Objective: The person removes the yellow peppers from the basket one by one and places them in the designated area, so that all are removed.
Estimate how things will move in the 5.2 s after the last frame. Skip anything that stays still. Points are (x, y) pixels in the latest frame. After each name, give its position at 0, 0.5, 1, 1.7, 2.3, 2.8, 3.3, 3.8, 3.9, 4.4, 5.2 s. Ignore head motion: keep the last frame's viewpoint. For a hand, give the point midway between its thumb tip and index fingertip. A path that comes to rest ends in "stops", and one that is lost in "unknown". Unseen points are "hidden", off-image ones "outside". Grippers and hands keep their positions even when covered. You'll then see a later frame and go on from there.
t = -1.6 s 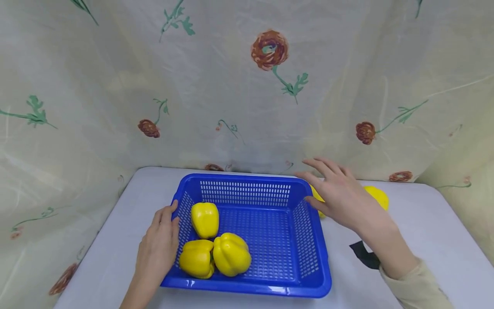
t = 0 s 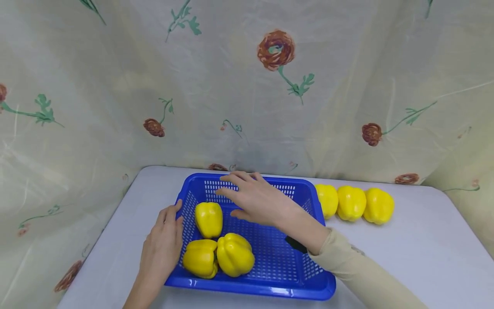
yellow bell pepper: (208, 220) (208, 220) (207, 220) (207, 219) (209, 218) (210, 216) (213, 213) (224, 201) (226, 201) (236, 202) (259, 197)
right hand: (230, 201) (218, 210) (213, 218) (209, 220) (209, 218) (212, 217) (215, 216) (226, 206) (228, 206) (237, 206) (259, 198)

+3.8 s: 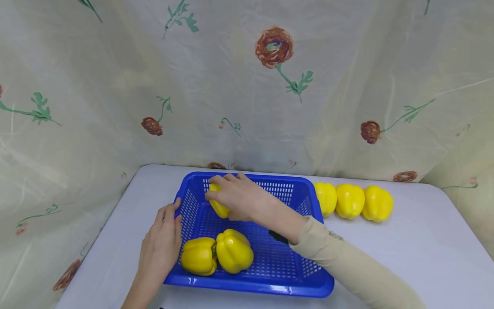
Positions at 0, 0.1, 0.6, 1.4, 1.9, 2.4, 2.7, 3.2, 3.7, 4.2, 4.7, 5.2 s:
yellow bell pepper: (222, 200) (224, 199) (234, 200) (257, 195) (274, 191) (293, 187) (305, 187) (322, 190) (335, 198) (337, 209) (336, 219) (336, 230)
right hand: (225, 205) (227, 204) (235, 204) (257, 196) (272, 196) (291, 193) (301, 192) (315, 194) (328, 201) (331, 212) (329, 220) (329, 230)

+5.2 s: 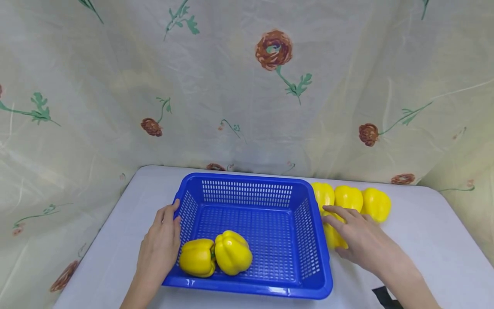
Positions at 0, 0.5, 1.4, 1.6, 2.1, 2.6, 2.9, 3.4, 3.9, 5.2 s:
right hand: (327, 232) (324, 235) (324, 235) (324, 235) (324, 235) (328, 225) (321, 216) (291, 219) (270, 225) (232, 237)

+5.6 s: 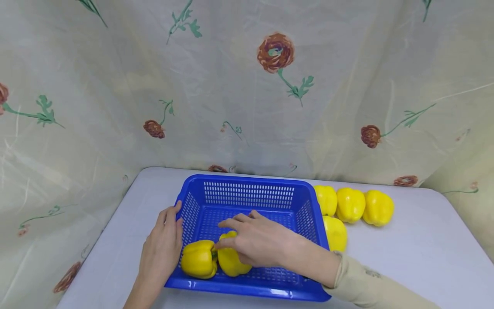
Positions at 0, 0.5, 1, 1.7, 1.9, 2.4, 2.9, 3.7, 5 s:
yellow bell pepper: (235, 254) (244, 254) (250, 256) (250, 247) (251, 248) (255, 255) (256, 257) (261, 244) (320, 218)
right hand: (233, 243) (239, 243) (244, 255) (248, 247) (255, 248) (261, 249) (255, 254) (260, 243) (313, 219)

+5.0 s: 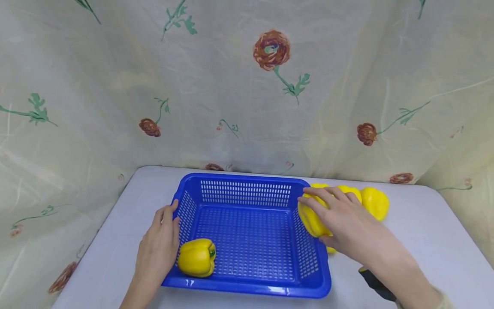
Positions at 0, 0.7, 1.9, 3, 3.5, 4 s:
yellow bell pepper: (316, 215) (347, 216) (359, 233) (357, 237) stops
right hand: (310, 217) (338, 217) (349, 233) (343, 234) stops

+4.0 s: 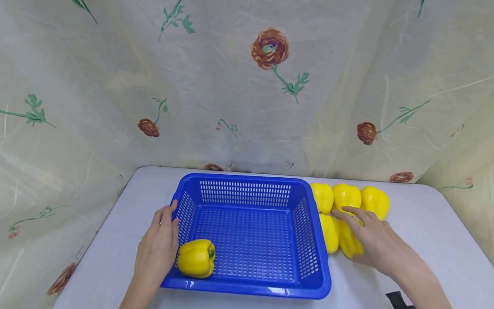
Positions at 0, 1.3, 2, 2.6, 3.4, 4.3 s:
yellow bell pepper with green stem: (197, 258) (197, 258) (197, 258) (197, 258) (196, 258) (221, 245)
right hand: (340, 233) (270, 216) (228, 238) (208, 248) (206, 254) (215, 244)

